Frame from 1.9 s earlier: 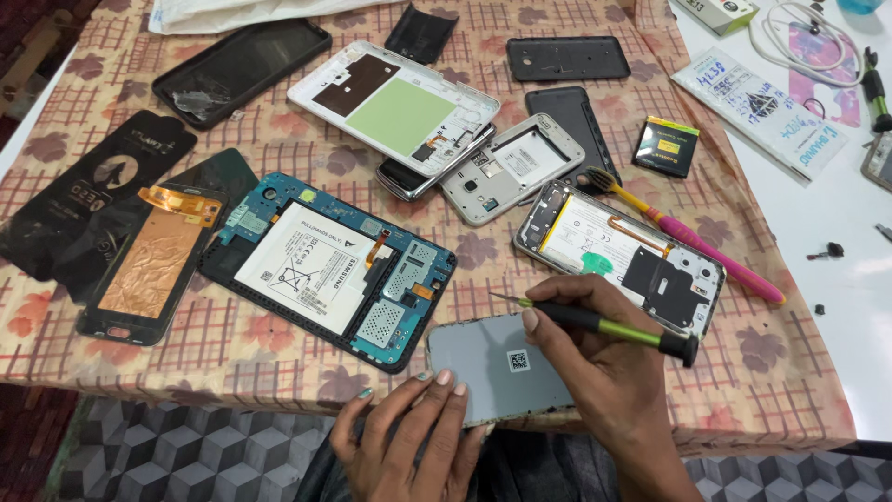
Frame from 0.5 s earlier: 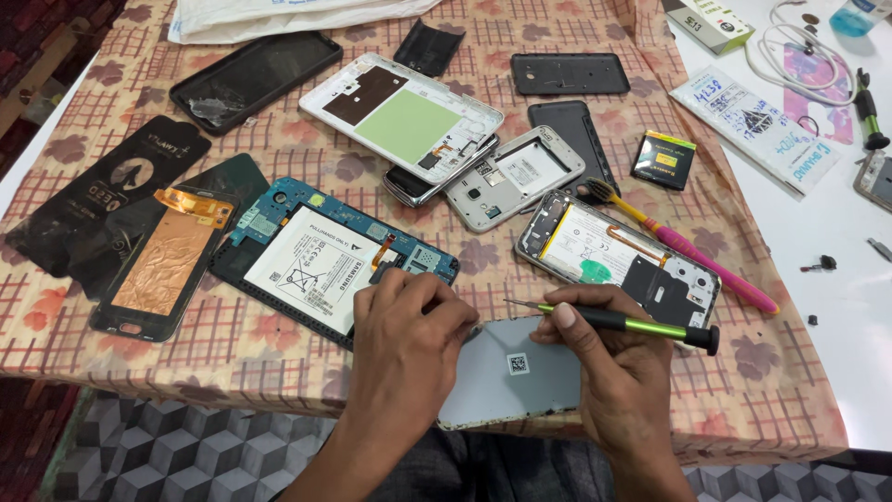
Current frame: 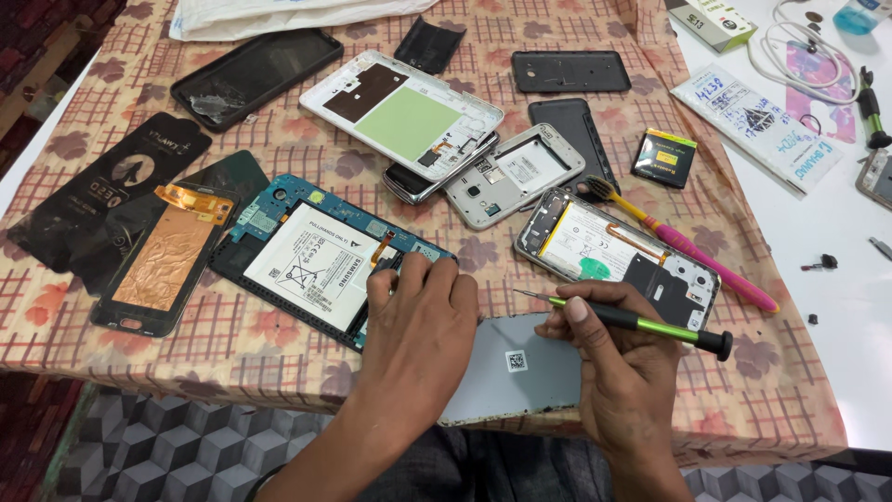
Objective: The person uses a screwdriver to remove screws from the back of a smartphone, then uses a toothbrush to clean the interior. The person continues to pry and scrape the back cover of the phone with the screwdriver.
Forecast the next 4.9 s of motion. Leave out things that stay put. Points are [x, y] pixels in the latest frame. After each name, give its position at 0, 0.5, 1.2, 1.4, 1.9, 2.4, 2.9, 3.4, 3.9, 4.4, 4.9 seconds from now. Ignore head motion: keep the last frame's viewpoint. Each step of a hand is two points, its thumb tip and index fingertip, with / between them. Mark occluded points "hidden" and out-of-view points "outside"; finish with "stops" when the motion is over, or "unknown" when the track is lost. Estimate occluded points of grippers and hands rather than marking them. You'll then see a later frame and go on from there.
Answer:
green and black screwdriver: [630, 321] [632, 323] [631, 322] [630, 321] [625, 322] [633, 325] [691, 351] [678, 469] [576, 468] [561, 464] [565, 461]
left hand: [454, 317]/[457, 302] [445, 278]/[428, 277] [438, 320]/[456, 302] [450, 306]/[459, 296] [438, 274]/[422, 276] [413, 333]/[399, 311] [448, 405]/[434, 379] [442, 407]/[428, 381] [477, 429]/[479, 401] stops
right hand: [577, 306]/[569, 293] [576, 308]/[567, 294] [574, 308]/[568, 295] [573, 308]/[568, 293] [571, 307]/[563, 293] [579, 307]/[572, 293] [656, 326]/[639, 311] [636, 453]/[638, 423] [559, 475]/[582, 459] [548, 461]/[562, 459] [557, 460]/[569, 460]

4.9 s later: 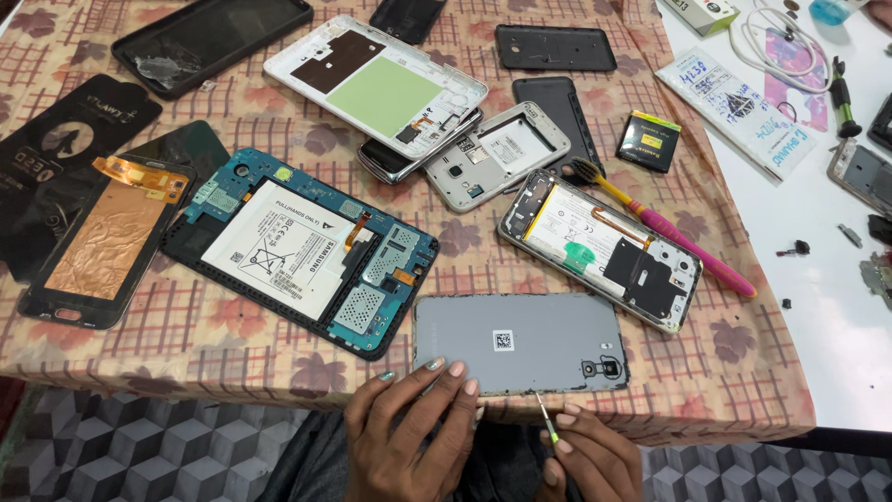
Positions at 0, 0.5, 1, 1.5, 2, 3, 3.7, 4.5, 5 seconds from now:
green and black screwdriver: [556, 446] [534, 459] [548, 449] [548, 449] [551, 449] [546, 456] [590, 425] stops
left hand: [473, 417]/[472, 392] [473, 414]/[470, 392] [472, 417]/[471, 394] [469, 419]/[469, 394] [469, 417]/[468, 391] [477, 421]/[468, 395] [530, 415]/[516, 377] [449, 403]/[438, 403] [506, 462]/[487, 426]
right hand: [548, 445]/[560, 445] [516, 477]/[537, 460] [542, 448]/[553, 446] [539, 450]/[548, 445] [546, 449]/[559, 447] [535, 468]/[548, 457] [549, 438]/[567, 418] [571, 430]/[583, 412] [565, 433]/[577, 413]

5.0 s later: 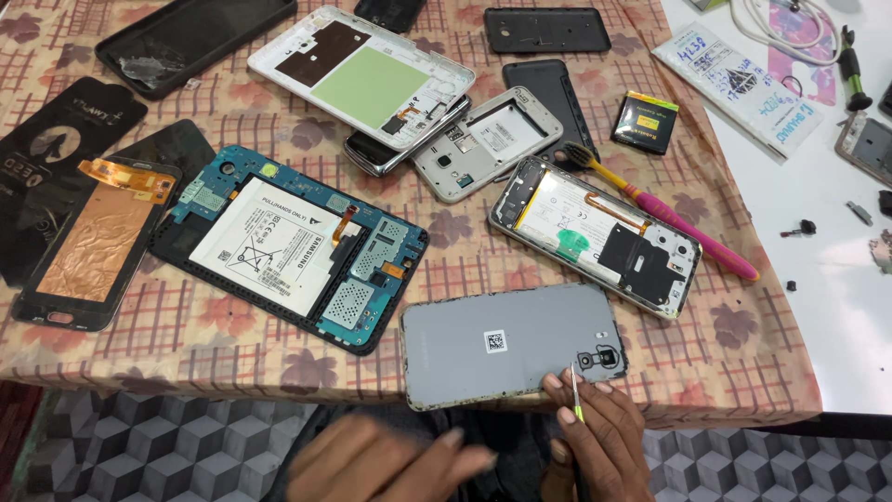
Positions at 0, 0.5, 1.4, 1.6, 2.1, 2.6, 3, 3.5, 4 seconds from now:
green and black screwdriver: [580, 418] [578, 418] [578, 420] [577, 418] [581, 419] [582, 420] [607, 411] [690, 427] [666, 435]
gray phone back cover with QR sticker: [511, 343] [511, 342] [511, 341] [510, 342] [513, 342] [513, 343] [509, 340] [508, 341] [453, 330]
left hand: [489, 462]/[469, 426] [498, 427]/[500, 411] [506, 416]/[505, 395] [502, 411]/[493, 403] [499, 429]/[478, 401] [481, 458]/[477, 438] [458, 437]/[432, 402] [422, 414]/[429, 389] [376, 422]/[379, 406]
right hand: [554, 431]/[566, 411] [559, 426]/[571, 411] [552, 432]/[563, 411] [551, 431]/[562, 412] [555, 433]/[569, 413] [552, 432]/[568, 415] [600, 425]/[605, 389] [675, 422]/[694, 403] [639, 411]/[652, 406]

